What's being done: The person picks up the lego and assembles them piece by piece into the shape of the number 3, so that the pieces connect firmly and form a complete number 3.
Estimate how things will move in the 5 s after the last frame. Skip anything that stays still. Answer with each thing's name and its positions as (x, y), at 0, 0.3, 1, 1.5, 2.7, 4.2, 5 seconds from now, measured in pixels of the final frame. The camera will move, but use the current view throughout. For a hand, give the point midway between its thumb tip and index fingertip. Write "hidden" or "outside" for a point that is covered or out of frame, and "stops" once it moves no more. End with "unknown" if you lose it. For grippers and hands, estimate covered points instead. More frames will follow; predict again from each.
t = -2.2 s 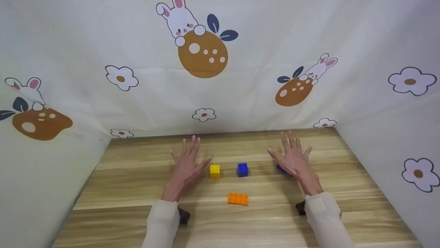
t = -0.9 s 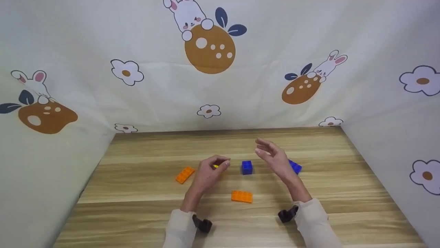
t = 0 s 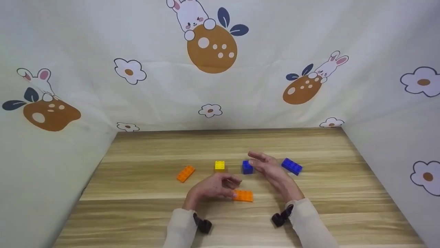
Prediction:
square blue lego brick: (247, 167) (247, 167) (247, 167) (249, 163) (248, 186) stops
right hand: (247, 159) (245, 163) (246, 167) (247, 162) (247, 186) (250, 192) (250, 193)

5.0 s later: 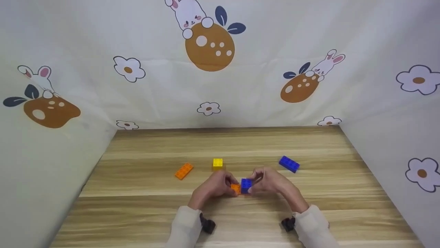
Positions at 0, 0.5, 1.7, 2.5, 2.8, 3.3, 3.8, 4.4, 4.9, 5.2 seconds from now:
long blue lego brick: (289, 164) (289, 164) (289, 164) (289, 164) (289, 164) (290, 163) (287, 156) (272, 153) (250, 166) (247, 167)
right hand: (247, 190) (246, 190) (288, 150) (291, 159) (290, 163) (291, 166) (288, 158) (275, 156) (254, 168) (251, 171)

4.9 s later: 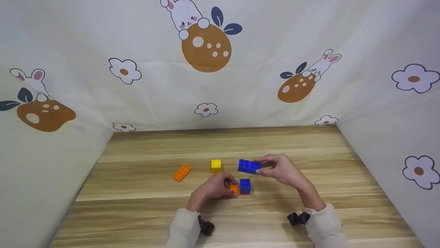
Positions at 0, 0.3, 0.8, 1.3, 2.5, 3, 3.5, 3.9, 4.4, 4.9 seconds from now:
long blue lego brick: (249, 167) (246, 168) (242, 177) (240, 179) stops
left hand: (234, 192) (234, 192) (235, 191) (235, 191) (235, 192) (234, 192) (235, 193) (234, 192) (232, 193) (221, 181)
right hand: (253, 169) (249, 171) (244, 178) (243, 180) (244, 182) (244, 183) (245, 184) stops

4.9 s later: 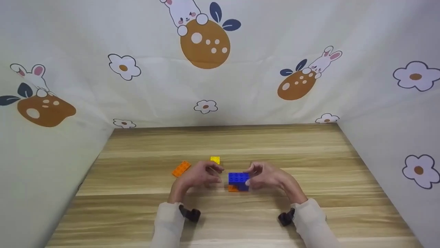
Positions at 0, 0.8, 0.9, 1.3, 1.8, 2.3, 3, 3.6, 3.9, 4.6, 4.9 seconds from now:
square yellow lego brick: (215, 161) (215, 161) (215, 161) (215, 162) (215, 162) (221, 157) (240, 163) (242, 168) stops
left hand: (219, 178) (214, 160) (213, 161) (213, 163) (213, 163) (218, 158) (237, 163) (240, 169) (241, 172) stops

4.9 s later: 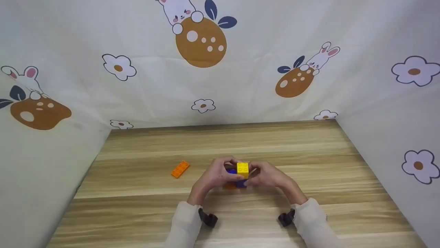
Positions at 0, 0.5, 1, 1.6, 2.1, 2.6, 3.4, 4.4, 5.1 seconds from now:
flat orange lego plate: (180, 169) (180, 169) (180, 169) (180, 169) (179, 170) (179, 169) (195, 160) (234, 163) (238, 166)
left hand: (241, 173) (241, 173) (212, 160) (177, 167) (175, 173) (177, 174) (191, 165) (229, 166) (234, 168)

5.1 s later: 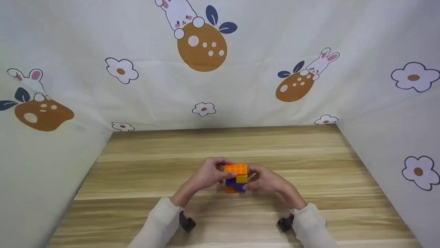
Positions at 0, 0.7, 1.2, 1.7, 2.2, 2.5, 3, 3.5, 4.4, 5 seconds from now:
flat orange lego plate: (232, 191) (232, 191) (232, 192) (231, 192) (231, 191) (231, 192) (231, 191) (230, 191) (233, 177) (233, 172)
square blue lego brick: (239, 189) (239, 189) (239, 190) (239, 190) (238, 189) (238, 190) (238, 189) (237, 190) (238, 170) (238, 165)
long blue lego brick: (232, 183) (233, 182) (232, 183) (232, 184) (231, 183) (231, 183) (231, 183) (230, 183) (233, 160) (232, 154)
square yellow lego brick: (241, 178) (242, 178) (241, 179) (241, 179) (240, 179) (240, 179) (240, 179) (240, 180) (238, 151) (238, 145)
flat orange lego plate: (236, 169) (236, 169) (235, 170) (235, 170) (235, 170) (234, 170) (234, 170) (234, 171) (232, 142) (232, 137)
left hand: (233, 172) (233, 172) (233, 173) (233, 174) (234, 172) (234, 172) (234, 173) (233, 173) (219, 157) (221, 157)
right hand: (240, 184) (239, 184) (239, 184) (240, 186) (239, 185) (239, 185) (238, 185) (238, 185) (238, 161) (239, 156)

